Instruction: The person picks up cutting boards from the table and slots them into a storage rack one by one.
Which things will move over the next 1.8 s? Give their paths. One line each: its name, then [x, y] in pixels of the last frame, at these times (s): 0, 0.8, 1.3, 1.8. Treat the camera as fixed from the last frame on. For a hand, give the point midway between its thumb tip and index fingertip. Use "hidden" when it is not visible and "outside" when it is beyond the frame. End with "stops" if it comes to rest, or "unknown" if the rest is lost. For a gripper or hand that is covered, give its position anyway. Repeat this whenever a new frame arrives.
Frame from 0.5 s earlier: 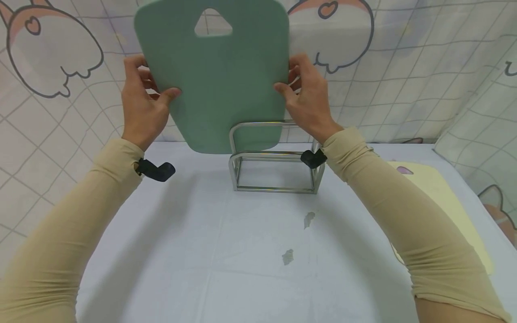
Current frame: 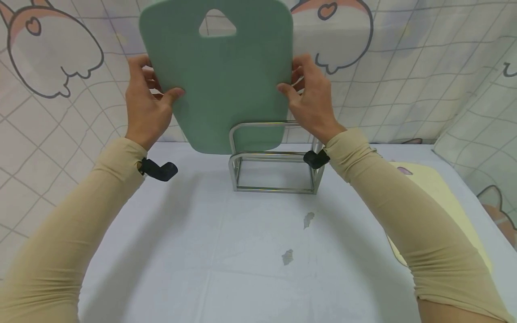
green cutting board: [219, 73] [226, 74] [232, 75] [239, 76]
left hand: [176, 77] [181, 78] [187, 80] [194, 81]
right hand: [282, 79] [288, 81] [294, 82] [301, 84]

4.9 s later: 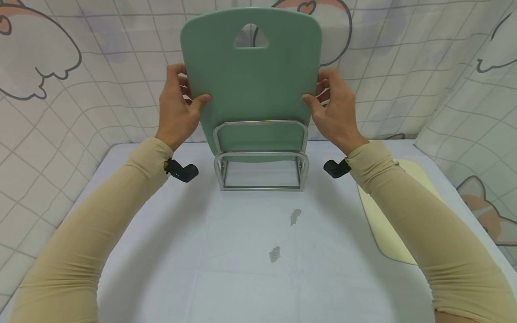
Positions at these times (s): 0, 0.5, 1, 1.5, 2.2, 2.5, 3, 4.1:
left hand: [203, 85] [206, 86] [207, 87] [208, 89] [209, 89] stops

